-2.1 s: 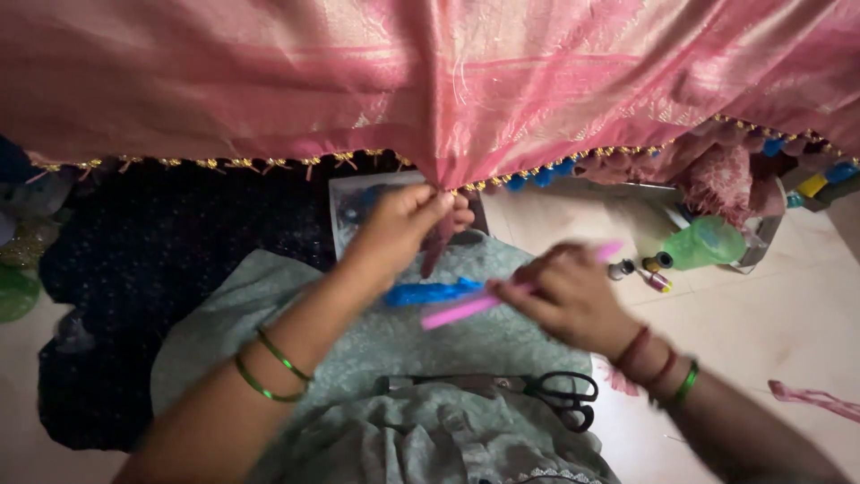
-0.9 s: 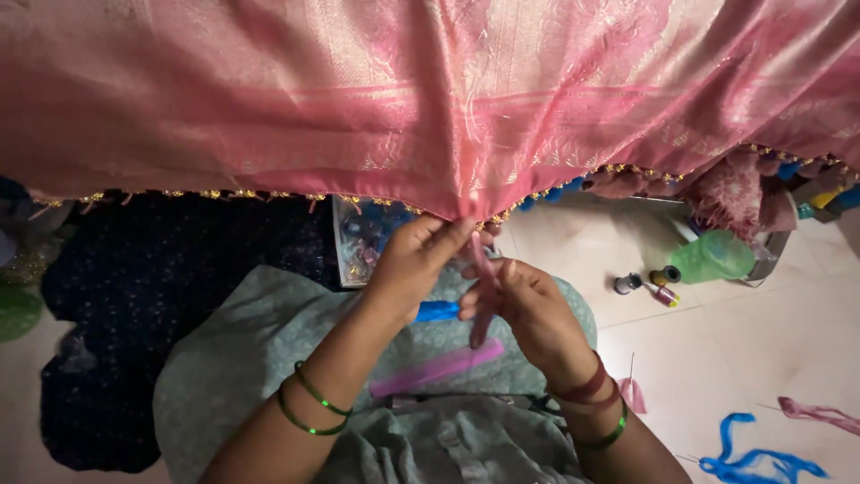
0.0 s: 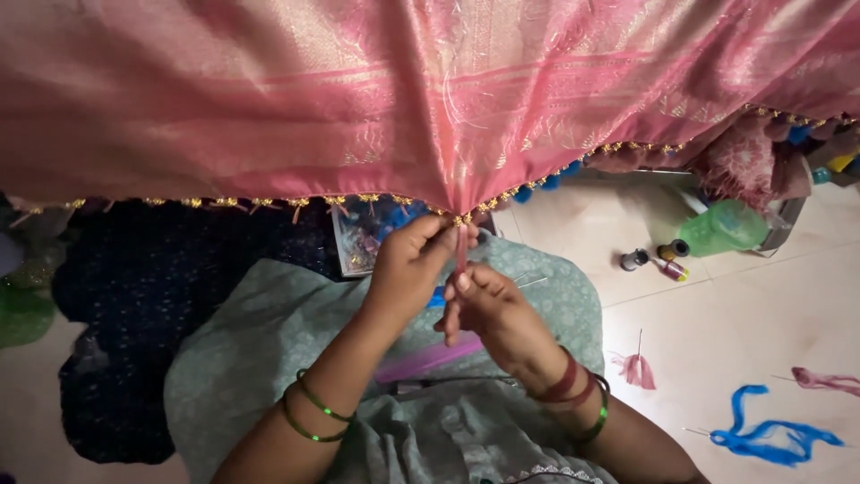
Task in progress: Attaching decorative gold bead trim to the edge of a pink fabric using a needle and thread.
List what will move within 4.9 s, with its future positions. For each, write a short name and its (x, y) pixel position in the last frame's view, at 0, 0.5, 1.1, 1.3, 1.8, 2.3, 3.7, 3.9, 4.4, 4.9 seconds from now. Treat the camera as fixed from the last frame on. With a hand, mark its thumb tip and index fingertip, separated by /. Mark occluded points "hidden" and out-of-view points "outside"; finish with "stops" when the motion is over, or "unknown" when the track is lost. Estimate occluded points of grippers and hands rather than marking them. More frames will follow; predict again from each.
pink plastic comb: (437, 356) (437, 356) (437, 356) (437, 356) (437, 356) (437, 356) (532, 216) (529, 224) (526, 224) (513, 299)
pink thread tassel: (461, 262) (457, 241) (468, 241) (457, 239) (467, 240) (466, 260) (443, 242) (454, 245) (450, 243) (455, 228)
pink fabric with gold bead trim: (450, 105) (441, 103) (452, 104) (441, 96) (460, 100) (449, 176) (431, 45) (438, 44) (441, 47) (440, 57)
left hand: (455, 229)/(468, 227) (450, 233)/(468, 245) (454, 228)/(463, 223) (461, 228)/(469, 227) (449, 228)/(444, 218) (455, 208)/(467, 213) (457, 175)/(472, 185) (459, 175)/(472, 186) (464, 182)/(473, 189) (464, 184)/(475, 195)
right hand: (465, 279)/(450, 298) (496, 247)/(491, 236) (469, 239)/(454, 240) (465, 244)/(463, 236) (478, 223)/(460, 237) (491, 267)/(484, 268) (527, 211)/(490, 190) (524, 225)/(486, 222) (521, 216)/(491, 215) (507, 307)/(496, 312)

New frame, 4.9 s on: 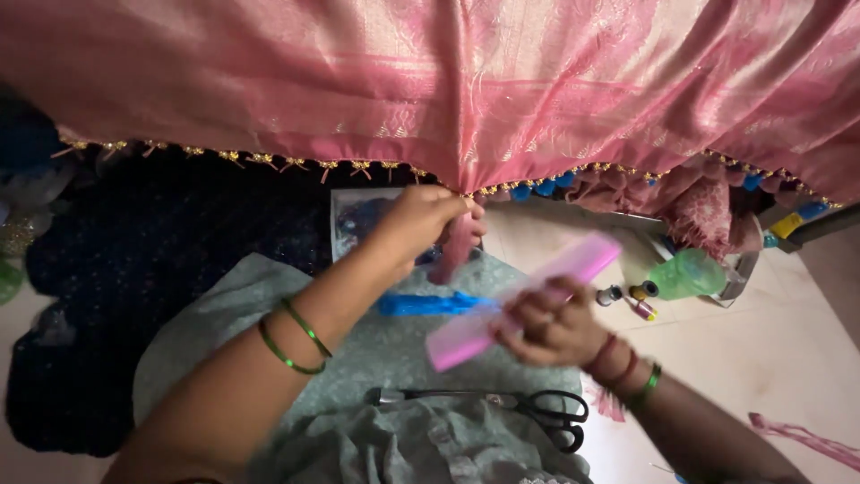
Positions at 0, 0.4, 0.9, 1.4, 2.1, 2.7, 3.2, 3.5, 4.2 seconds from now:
pink plastic comb: (524, 301) (435, 369) stops
pink thread tassel: (456, 246) (458, 240) (470, 252) (458, 285) (467, 263) (459, 268) (460, 269) (460, 266) (465, 262)
pink fabric with gold bead trim: (460, 91) (453, 99) (468, 109) (470, 115) (467, 115) (463, 108) (464, 112) (459, 113) (456, 115)
left hand: (469, 206)/(477, 218) (458, 242)/(467, 242) (466, 256)/(462, 244) (471, 229)/(472, 234) (463, 314)/(457, 302) (465, 228)/(469, 227) (451, 235)/(451, 239) (461, 226)/(456, 225) (452, 289)/(443, 288)
right hand: (501, 323)/(492, 325) (489, 274)/(485, 264) (485, 232)/(465, 246) (492, 237)/(472, 261) (483, 233)/(466, 250) (483, 232)/(465, 254) (480, 232)/(464, 250) (476, 231)/(459, 252) (473, 233)/(460, 250)

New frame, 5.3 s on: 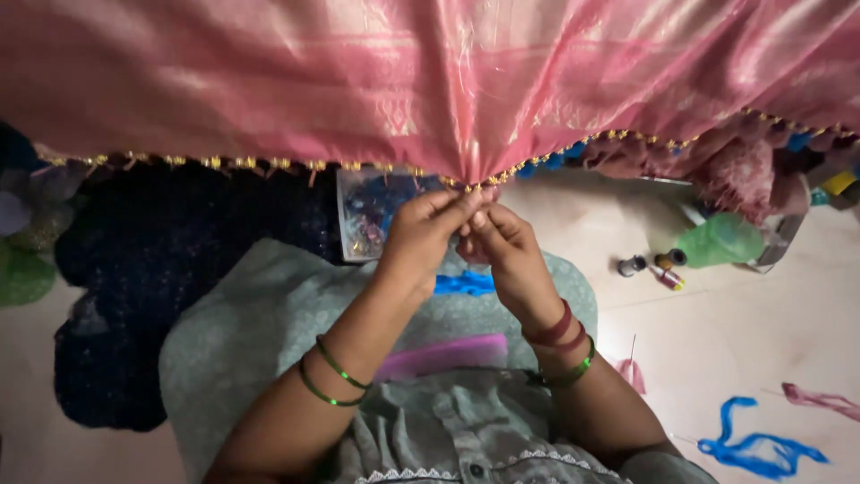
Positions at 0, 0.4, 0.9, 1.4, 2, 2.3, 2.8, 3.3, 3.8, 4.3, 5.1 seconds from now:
pink thread tassel: (472, 235) (463, 242) (463, 245) (450, 248) (456, 249) (462, 221) (471, 235) (471, 246) (460, 241) (464, 230) (463, 233)
pink fabric with gold bead trim: (460, 83) (464, 101) (462, 110) (452, 112) (455, 103) (457, 76) (464, 66) (474, 64) (462, 54) (461, 64) (461, 65)
left hand: (479, 199)/(494, 199) (472, 200)/(486, 207) (468, 201)/(479, 204) (455, 197)/(468, 200) (465, 210)/(470, 214) (459, 224)/(465, 221) (479, 211)/(485, 214) (474, 211)/(483, 214) (470, 205)/(478, 209) (473, 197)/(486, 201) (483, 205)/(493, 205)
right hand: (481, 217)/(468, 230) (478, 281)/(464, 273) (470, 271)/(460, 251) (459, 296)/(454, 302) (475, 296)/(474, 295) (474, 198)/(456, 202) (478, 227)/(458, 235) (547, 140)/(556, 131) (528, 123)/(524, 115) (509, 258)/(501, 250) (535, 97)/(541, 95)

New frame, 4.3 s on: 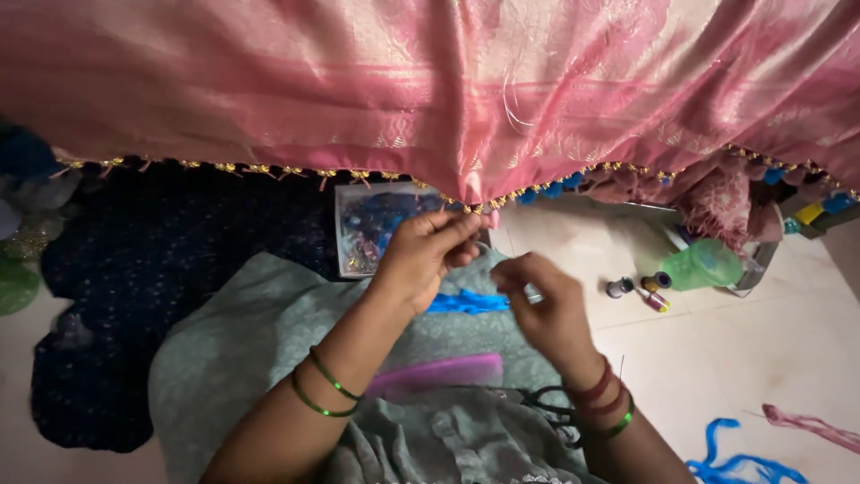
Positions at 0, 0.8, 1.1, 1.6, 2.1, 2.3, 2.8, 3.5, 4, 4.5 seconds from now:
pink thread tassel: (464, 253) (462, 255) (457, 271) (461, 253) (458, 270) (458, 262) (461, 265) (457, 260) (450, 282) (457, 246)
pink fabric with gold bead trim: (464, 94) (464, 95) (461, 97) (461, 104) (469, 112) (466, 113) (469, 115) (468, 120) (473, 104) (473, 79)
thin pale thread strand: hidden (513, 123) (499, 156) (478, 205) (460, 248) (470, 268) (488, 267) (511, 246) (500, 225) hidden
left hand: (473, 220)/(485, 224) (483, 229)/(492, 228) (486, 226)/(485, 243) (460, 216)/(475, 219) (472, 226)/(482, 236) (475, 221)/(490, 229) (470, 218)/(487, 228) (473, 223)/(482, 236) (492, 237)/(492, 241) (471, 226)/(478, 217)
right hand: (507, 281)/(500, 273) (536, 130)/(542, 129) (511, 265)/(508, 259) (719, 304)/(719, 309) (490, 295)/(475, 243) (500, 303)/(505, 253) (536, 278)/(542, 242) (646, 287)/(626, 260) (550, 247)/(549, 147) (429, 208)/(377, 161)

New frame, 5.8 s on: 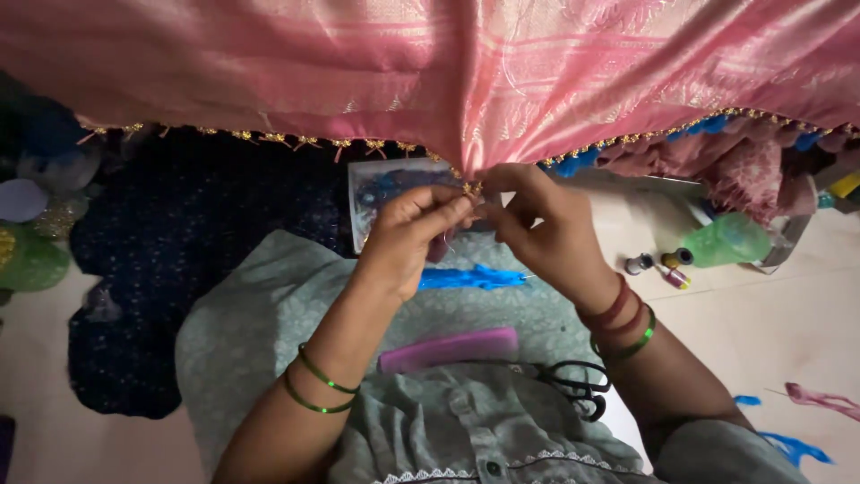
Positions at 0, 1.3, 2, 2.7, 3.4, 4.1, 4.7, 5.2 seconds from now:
pink thread tassel: (441, 242) (452, 239) (437, 239) (452, 222) (448, 221) (452, 223) (455, 225) (471, 222)
pink fabric with gold bead trim: (473, 78) (456, 74) (456, 51) (469, 68) (475, 64) (472, 76) (468, 68) (472, 74)
thin pale thread strand: (476, 210) (468, 198) (468, 213) (473, 213) (462, 194) (454, 205) (477, 202) (476, 201)
left hand: (461, 205)/(470, 205) (451, 202)/(461, 198) (450, 203)/(456, 207) (460, 211)/(459, 204) (454, 204)/(457, 201) (453, 207)/(451, 198) (466, 207)/(469, 206) (467, 208)/(454, 202)
right hand: (485, 211)/(488, 180) (468, 188)/(447, 174) (513, 201)/(505, 194) (506, 246)/(475, 221) (466, 176)/(455, 154) (474, 207)/(442, 191) (489, 190)/(489, 182) (487, 197)/(480, 199)

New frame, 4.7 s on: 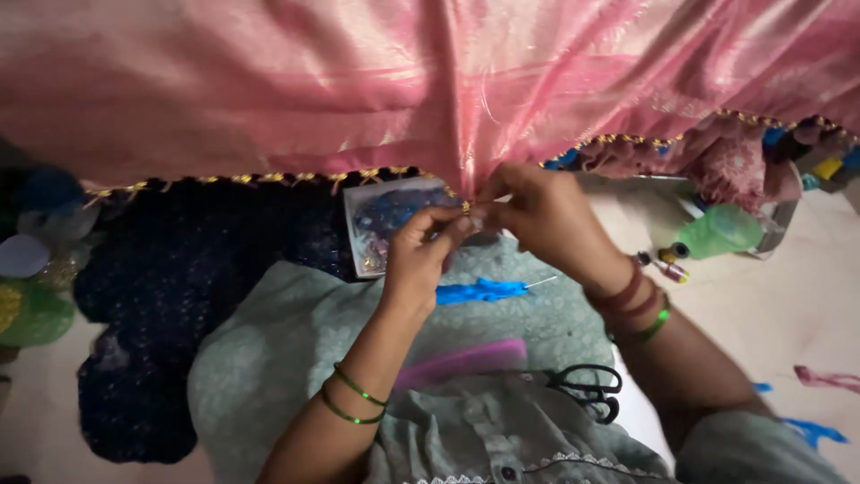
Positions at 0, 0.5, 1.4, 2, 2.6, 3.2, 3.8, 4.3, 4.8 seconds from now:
pink thread tassel: (456, 242) (471, 239) (464, 247) (470, 246) (464, 249) (479, 242) (485, 247) stops
pink fabric with gold bead trim: (460, 89) (463, 95) (464, 105) (477, 95) (468, 102) (466, 116) stops
thin pale thread strand: (476, 218) (475, 217) (487, 237) (494, 235) (486, 241) (481, 242) (483, 233) stops
left hand: (466, 223)/(469, 221) (466, 225)/(454, 219) (482, 243)/(475, 238) (483, 240)/(481, 235) (480, 246)/(478, 243) (489, 269)/(484, 255) (460, 251)/(471, 234) (462, 235)/(454, 236) (457, 231)/(448, 236)
right hand: (486, 206)/(486, 199) (485, 212)/(479, 214) (493, 237)/(495, 229) (499, 240)/(500, 216) (496, 244)/(495, 231) (489, 254)/(493, 249) (499, 245)/(500, 229) (511, 246)/(488, 230) (511, 241)/(502, 227)

